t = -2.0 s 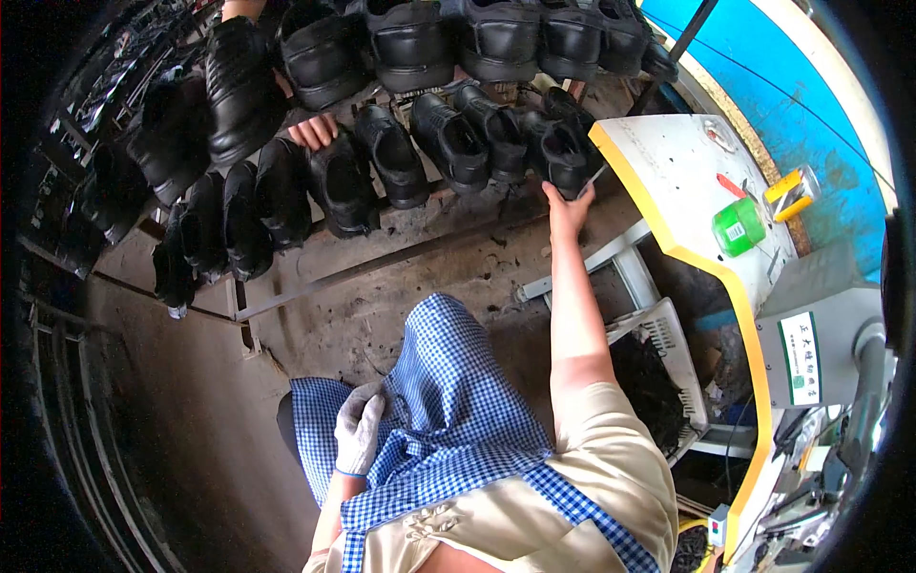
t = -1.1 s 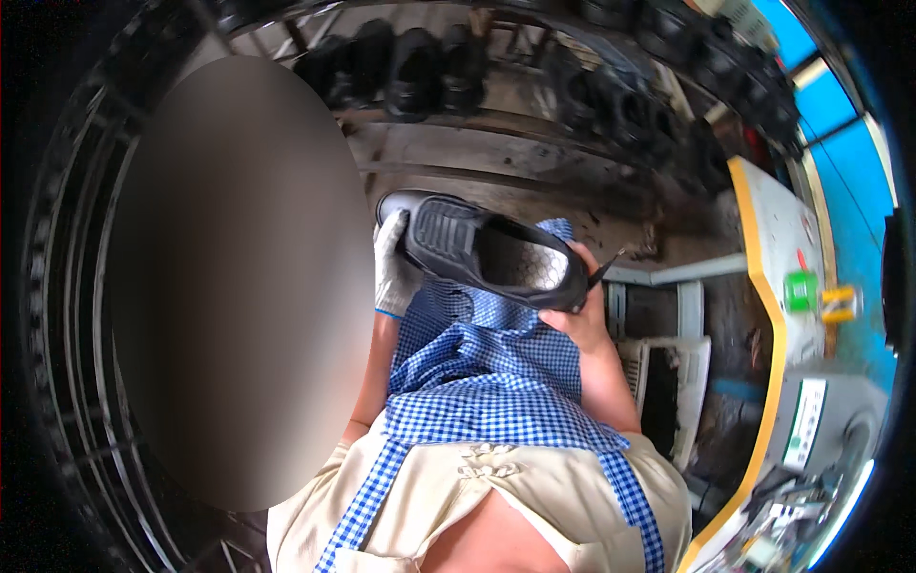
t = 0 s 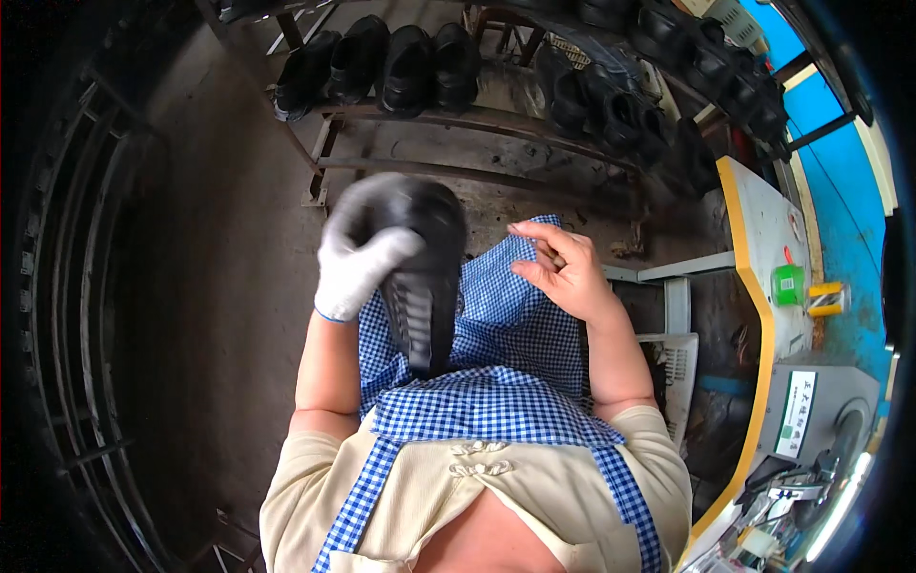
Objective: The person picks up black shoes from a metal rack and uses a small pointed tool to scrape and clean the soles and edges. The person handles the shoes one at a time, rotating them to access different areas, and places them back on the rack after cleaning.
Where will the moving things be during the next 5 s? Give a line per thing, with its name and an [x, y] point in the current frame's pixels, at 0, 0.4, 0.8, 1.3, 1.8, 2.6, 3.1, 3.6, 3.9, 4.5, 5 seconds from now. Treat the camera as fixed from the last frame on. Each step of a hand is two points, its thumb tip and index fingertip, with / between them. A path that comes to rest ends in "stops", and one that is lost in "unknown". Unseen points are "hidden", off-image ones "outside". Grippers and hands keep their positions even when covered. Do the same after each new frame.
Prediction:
black leather shoe: [421, 272] [505, 223] [579, 221] [686, 165] [680, 144] stops
black leather shoe: [651, 132] [651, 132] [651, 132] [651, 132] [651, 132] [616, 217] [394, 294] [374, 260] [418, 263] [504, 238] [670, 182]
small pointed metal scraper: [545, 252] [612, 236] [577, 274] [692, 201] [658, 181] [683, 260] [535, 256] [521, 288] [532, 316] [605, 240] [626, 203]
left hand: [415, 238]/[394, 182] [405, 234]/[408, 210] [527, 299]/[505, 245] [454, 278]/[452, 264] [442, 283]/[437, 269] [443, 259]/[451, 242] [387, 261]/[369, 198] [270, 216]/[312, 186] [321, 209]/[353, 190] [388, 227]/[401, 221] [389, 246]/[399, 233]
right hand: [512, 262]/[510, 221] [559, 252]/[555, 244] [538, 282]/[547, 263] [672, 198]/[673, 201] [650, 177]/[650, 178] [664, 269]/[686, 288] [508, 274]/[506, 272] [483, 315]/[496, 247] [488, 337]/[511, 261] [576, 269]/[574, 247] [650, 221]/[684, 230]

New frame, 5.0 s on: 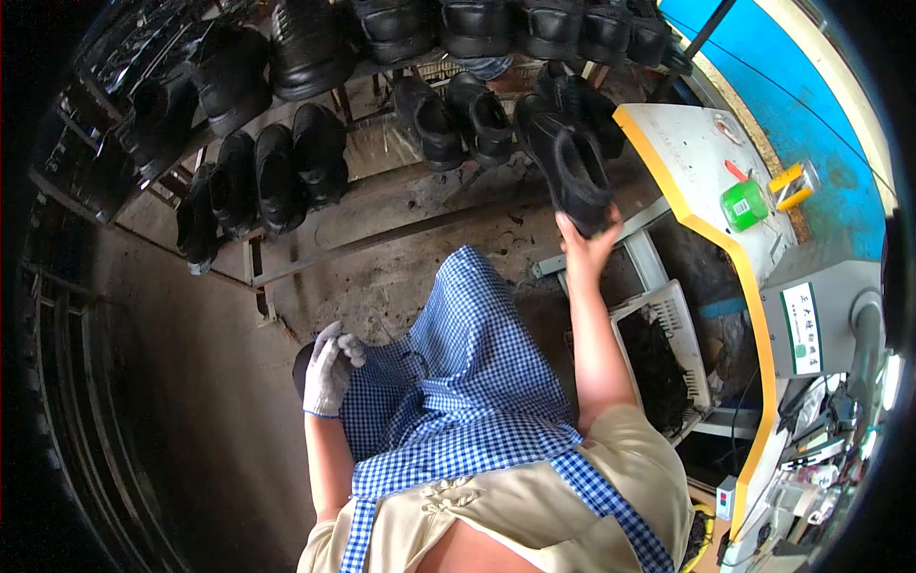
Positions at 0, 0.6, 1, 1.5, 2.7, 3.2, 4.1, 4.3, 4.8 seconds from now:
black leather shoe: [564, 163] [526, 111] stops
black leather shoe: [481, 117] [481, 117] [487, 119] [427, 335] [343, 376] [384, 329] [406, 311] [404, 305] [314, 340]
small pointed metal scraper: [533, 202] [547, 156] [493, 146] [521, 332] hidden [497, 279] [521, 273] [489, 277] [423, 362]
left hand: [329, 342]/[336, 325] [321, 346]/[333, 327] [325, 352]/[336, 330] [348, 325]/[357, 303] [251, 355]/[278, 321] [296, 323]/[297, 308] [319, 315]/[324, 297] [388, 341]/[354, 292] [277, 324]/[283, 313]
right hand: [560, 212]/[603, 201] [529, 163]/[535, 158] [498, 155]/[516, 147] [512, 350]/[545, 346] [473, 390]/[459, 328] [479, 344]/[471, 308] [492, 317]/[490, 294] [449, 335]/[452, 266] [410, 395]/[398, 318]

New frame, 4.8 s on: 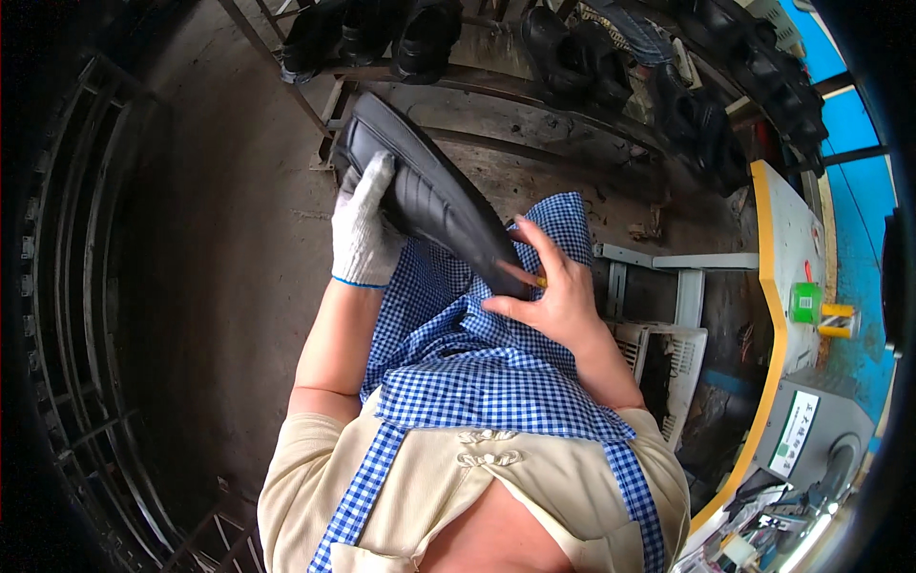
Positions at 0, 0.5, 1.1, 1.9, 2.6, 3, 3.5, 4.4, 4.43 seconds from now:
black leather shoe: [432, 195] [444, 222] [442, 232] [449, 228] [456, 230] [464, 239] [522, 238] [649, 157] [653, 149]
small pointed metal scraper: [522, 275] [555, 235] [507, 235] [509, 223] [516, 225] [526, 232] [625, 242] hidden hidden
left hand: [384, 159]/[393, 152] [424, 254]/[441, 221] [435, 264]/[457, 238] [450, 260]/[460, 234] [454, 257]/[469, 237] [449, 283]/[474, 250] [456, 214]/[484, 214] [555, 248]/[556, 229] [536, 250]/[539, 233]
right hand: [487, 303]/[521, 219] [544, 251]/[556, 203] [529, 251]/[491, 231] [551, 243]/[513, 227] [542, 244]/[510, 229] [544, 252]/[525, 230] [570, 270]/[591, 237] [637, 215]/[606, 208] [643, 201]/[609, 197]

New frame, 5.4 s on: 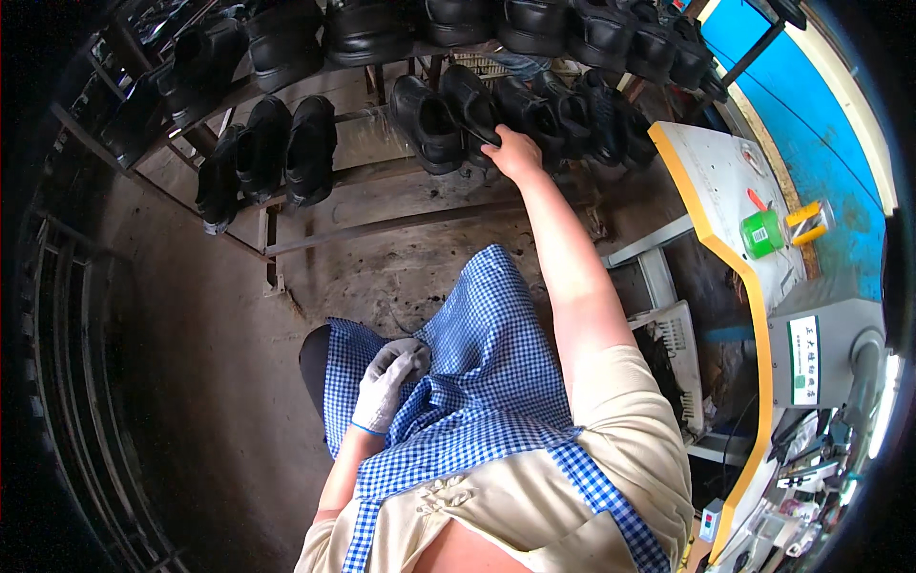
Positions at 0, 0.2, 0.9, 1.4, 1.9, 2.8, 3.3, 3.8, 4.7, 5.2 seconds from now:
black leather shoe: [472, 109] [484, 148] [356, 318] [348, 357] [358, 376] [362, 374] [367, 373] [373, 374] [467, 258] [490, 124]
small pointed metal scraper: [479, 136] [505, 135] [444, 375] [440, 302] [368, 317] [388, 303] [395, 299] [393, 295] [577, 263] [494, 190]
left hand: [405, 353]/[415, 344] [405, 355]/[416, 347] [311, 271]/[320, 253] [335, 328]/[318, 275] [365, 350]/[341, 291] [366, 349]/[347, 294] [370, 347]/[353, 292] [379, 348]/[358, 293] [344, 287]/[362, 269] [383, 298]/[388, 286]
right hand: [484, 146]/[496, 129] [491, 156]/[506, 153] [443, 392]/[450, 373] [424, 317]/[411, 298] [417, 316]/[370, 308] [440, 304]/[396, 300] [439, 305]/[398, 299] [425, 304]/[392, 294] [527, 319]/[529, 284] [487, 153]/[519, 146]

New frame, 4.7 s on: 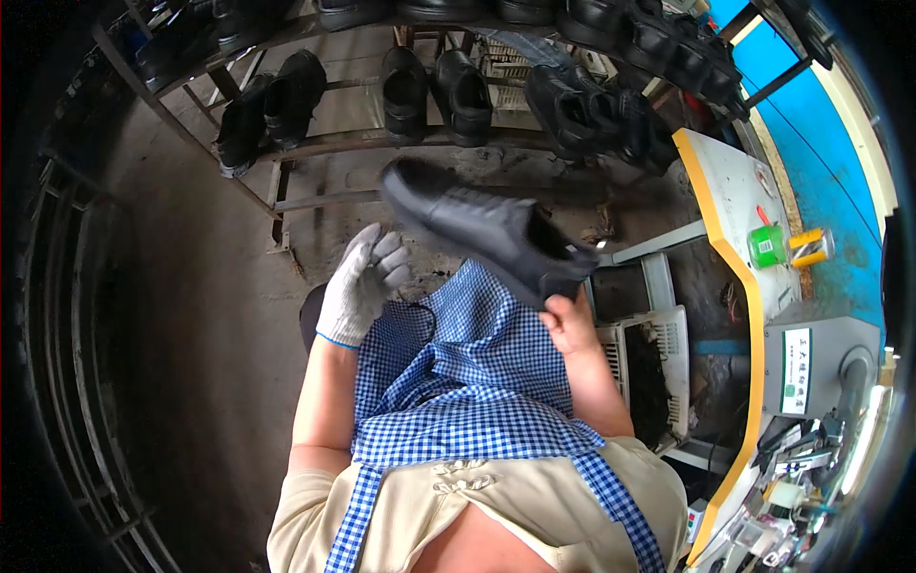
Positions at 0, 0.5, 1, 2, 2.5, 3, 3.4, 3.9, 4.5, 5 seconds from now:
black leather shoe: [490, 232] [519, 107] [508, 101] stops
black leather shoe: [462, 96] [462, 96] [461, 94] [414, 283] [381, 294] [383, 291] [381, 249] [393, 295] [433, 247] [462, 188]
small pointed metal scraper: [597, 251] [520, 170] [456, 114] [482, 252] [429, 307] [479, 248] [495, 238] [512, 228] [528, 218] [514, 211]
left hand: [358, 247]/[377, 231] [396, 265]/[400, 253] [438, 295]/[440, 286] [385, 276]/[417, 255] [424, 309]/[426, 280] [438, 322]/[448, 289] [443, 368]/[444, 333] [369, 291]/[318, 246] [388, 309]/[379, 277] [439, 268]/[416, 243]
right hand: [543, 300]/[545, 267] [512, 135]/[542, 133] [458, 129]/[470, 118] [454, 279]/[453, 240] [454, 273]/[439, 269] [473, 269]/[462, 244] [479, 278]/[450, 272] [465, 310]/[436, 298] [512, 244]/[506, 226] [461, 259]/[463, 256]

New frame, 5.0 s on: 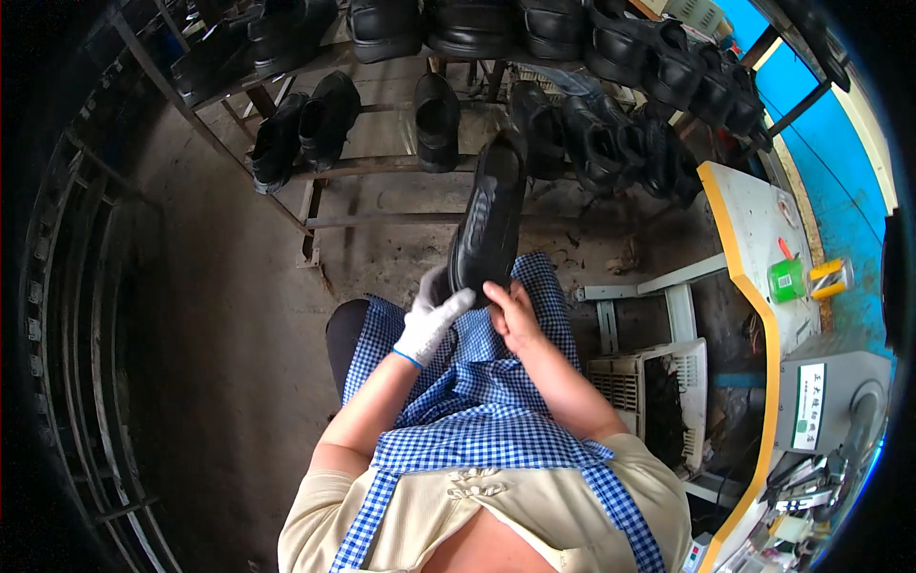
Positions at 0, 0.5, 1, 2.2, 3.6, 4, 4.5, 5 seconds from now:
black leather shoe: [490, 218] [490, 131] stops
black leather shoe: [437, 122] [432, 111] [452, 244] [411, 301] [399, 309] [420, 283] [429, 133] [437, 127]
black leather shoe: [329, 117] [329, 117] [329, 117] [329, 117] [329, 117] [329, 117] [371, 117] [385, 183]
small pointed metal scraper: [540, 240] [523, 232] [503, 222] [492, 260] hidden hidden hidden [451, 224]
left hand: [465, 292]/[444, 267] [446, 152]/[433, 128] [418, 245]/[427, 236] [439, 324]/[443, 296] [363, 238]/[346, 214] [361, 208]/[365, 196] [386, 149]/[374, 124] [378, 192]/[380, 193]
right hand: [486, 284]/[489, 281] [502, 179]/[498, 192] [461, 261]/[476, 214] [494, 288]/[488, 262] [491, 341]/[455, 364] [498, 311]/[453, 333] [469, 149]/[431, 164] [423, 249]/[441, 210]

